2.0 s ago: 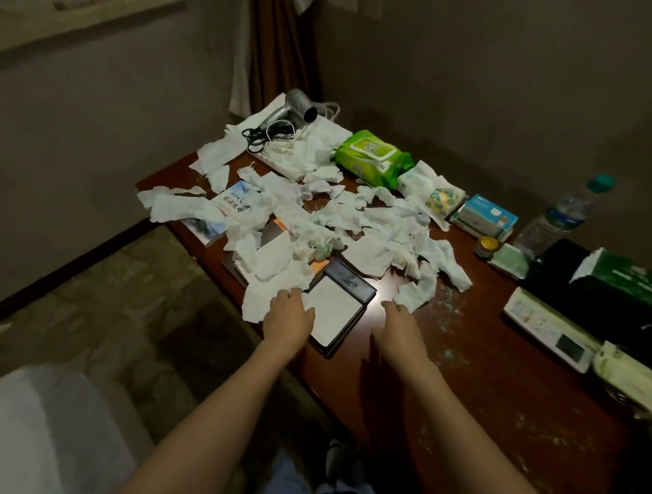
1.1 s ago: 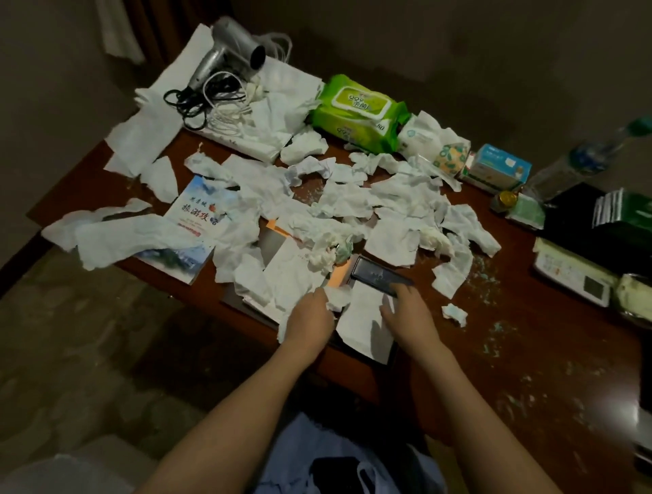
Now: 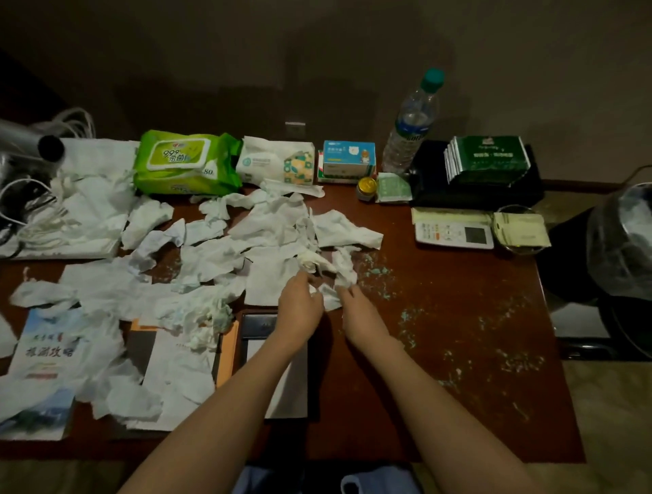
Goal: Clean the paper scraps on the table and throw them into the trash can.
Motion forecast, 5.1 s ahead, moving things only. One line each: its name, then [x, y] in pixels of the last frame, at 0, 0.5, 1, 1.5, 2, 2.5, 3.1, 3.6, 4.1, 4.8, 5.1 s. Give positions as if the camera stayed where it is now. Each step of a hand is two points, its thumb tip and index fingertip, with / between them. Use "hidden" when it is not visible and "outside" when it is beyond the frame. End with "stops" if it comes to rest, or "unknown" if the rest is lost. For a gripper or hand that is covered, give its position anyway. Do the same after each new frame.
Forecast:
bunch of white paper scraps: [325, 295] [321, 268] [300, 259] [274, 286] [253, 286] [230, 345] [469, 275] outside outside [628, 233] hidden
bunch of white paper scraps: [344, 270] [340, 269] [328, 295] [309, 314] [333, 308] [383, 349] [582, 335] outside outside outside outside
left hand: [320, 285]/[317, 281] [322, 266]/[317, 248] [306, 258]/[295, 238] [274, 287]/[264, 268] [241, 290]/[244, 268] [263, 361]/[243, 325] [505, 307]/[514, 304] outside outside outside outside
right hand: [350, 311]/[335, 287] [354, 272]/[342, 243] [343, 285]/[340, 270] [311, 327]/[314, 300] [333, 310]/[325, 302] [374, 349]/[376, 344] [574, 325]/[558, 321] outside outside outside outside

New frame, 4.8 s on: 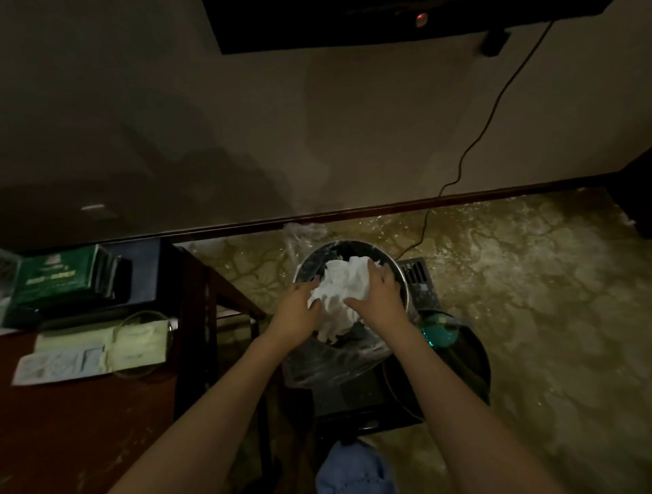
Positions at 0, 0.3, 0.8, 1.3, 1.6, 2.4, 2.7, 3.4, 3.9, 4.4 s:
bunch of white paper scraps: [354, 281] [336, 291] hidden hidden hidden hidden hidden hidden hidden hidden
left hand: [318, 296]/[318, 278] [277, 310]/[281, 296] outside outside outside outside outside outside outside outside
right hand: [345, 296]/[372, 257] [334, 298]/[341, 270] outside/[20, 464] outside outside outside outside outside outside outside

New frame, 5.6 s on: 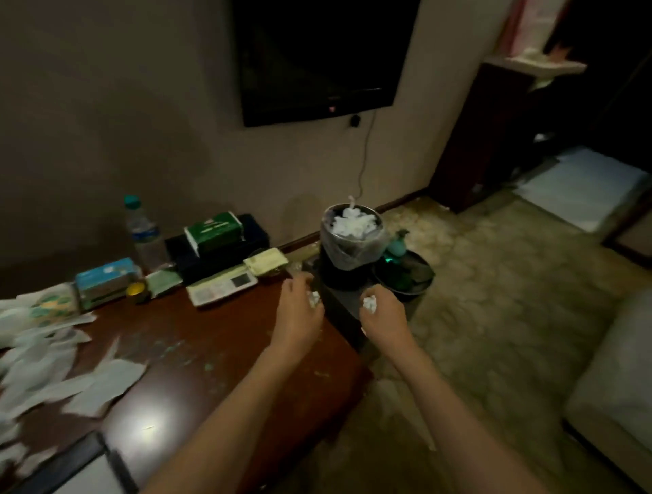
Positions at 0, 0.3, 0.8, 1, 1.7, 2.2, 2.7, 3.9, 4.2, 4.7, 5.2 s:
bunch of white tissue scraps: [314, 298] [380, 297] [378, 237] [372, 219] [355, 213] [340, 229] hidden hidden hidden hidden hidden
bunch of white tissue scraps: [370, 304] [435, 294] [420, 235] [412, 218] [371, 212] [344, 223] [341, 211] hidden hidden hidden hidden
left hand: [317, 297]/[311, 275] [384, 299]/[382, 285] [380, 238]/[378, 230] [374, 220]/[371, 216] [358, 213]/[351, 209] [340, 230]/[329, 224] [329, 214]/[324, 213] outside outside outside outside
right hand: [364, 306]/[361, 299] [432, 292]/[427, 284] [419, 233]/[416, 224] [411, 217]/[411, 214] [372, 209]/[369, 199] [350, 223]/[341, 215] [342, 209]/[336, 203] [171, 471]/[131, 466] [108, 457]/[89, 446] [108, 390]/[99, 377] [93, 405]/[94, 358]

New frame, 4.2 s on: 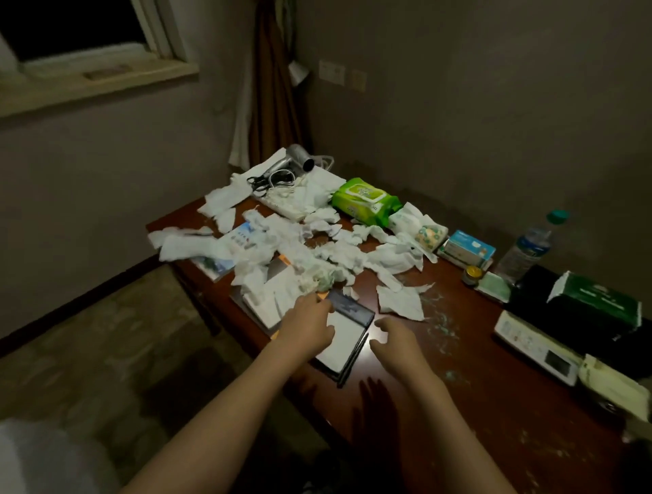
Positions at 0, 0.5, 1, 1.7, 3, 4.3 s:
wad of torn white tissue: [396, 257] [396, 257] [396, 257] [389, 250] [395, 259] [452, 242]
wad of torn white tissue: [401, 300] [397, 303] [395, 311] [372, 303] [415, 305] [475, 346]
left hand: [332, 321]/[330, 305] [358, 271]/[362, 262] [360, 260]/[364, 257] [378, 243]/[383, 243] [387, 257]/[406, 241] [455, 238]/[450, 242]
right hand: [374, 338]/[375, 321] [404, 308]/[408, 296] [388, 303]/[413, 283] [377, 275]/[379, 277] [414, 280]/[416, 277] [491, 301]/[475, 316]

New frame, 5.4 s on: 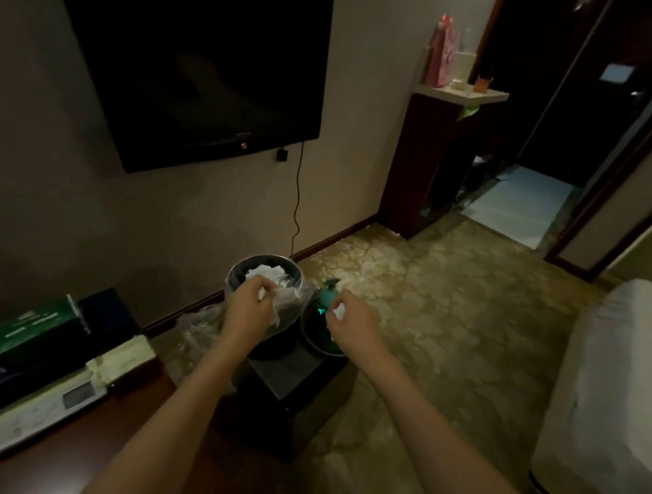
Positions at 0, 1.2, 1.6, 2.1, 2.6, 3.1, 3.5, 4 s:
wad of torn white tissue: [338, 311] [284, 263] [268, 275] [255, 271] hidden hidden hidden hidden
left hand: [264, 289]/[276, 287] [259, 284]/[258, 282] [273, 299]/[262, 295] [233, 283]/[232, 288] [102, 443]/[88, 429] outside unknown
right hand: [328, 308]/[330, 310] [278, 263]/[278, 262] [263, 276]/[266, 262] [247, 269]/[250, 257] [131, 390]/[116, 373] outside outside outside

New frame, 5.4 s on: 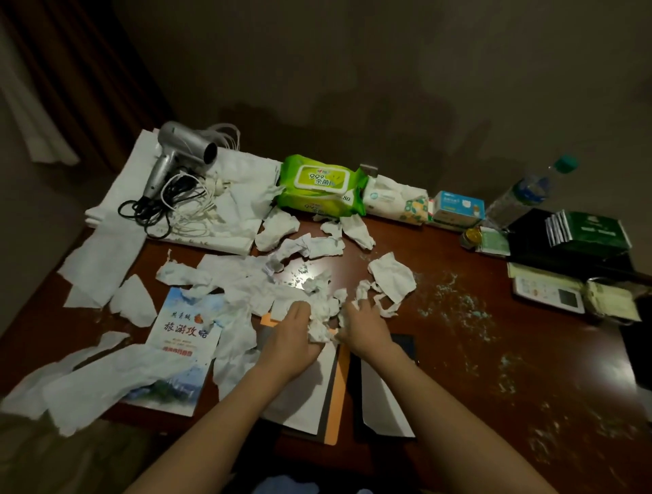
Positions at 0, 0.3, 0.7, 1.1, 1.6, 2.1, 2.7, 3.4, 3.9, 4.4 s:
crumpled stained tissue wad: [320, 308] [321, 312] [338, 301] [496, 321] outside outside outside outside hidden hidden
small bunch of white scraps: [358, 298] [351, 317] [410, 312] [557, 367] outside outside outside outside outside hidden
left hand: [323, 333]/[310, 321] [314, 323]/[320, 298] [354, 301]/[335, 298] [510, 323]/[498, 321] outside outside outside outside outside outside
right hand: [334, 329]/[345, 302] [351, 320]/[348, 308] [411, 320]/[401, 314] [556, 355]/[551, 360] outside outside outside outside outside outside

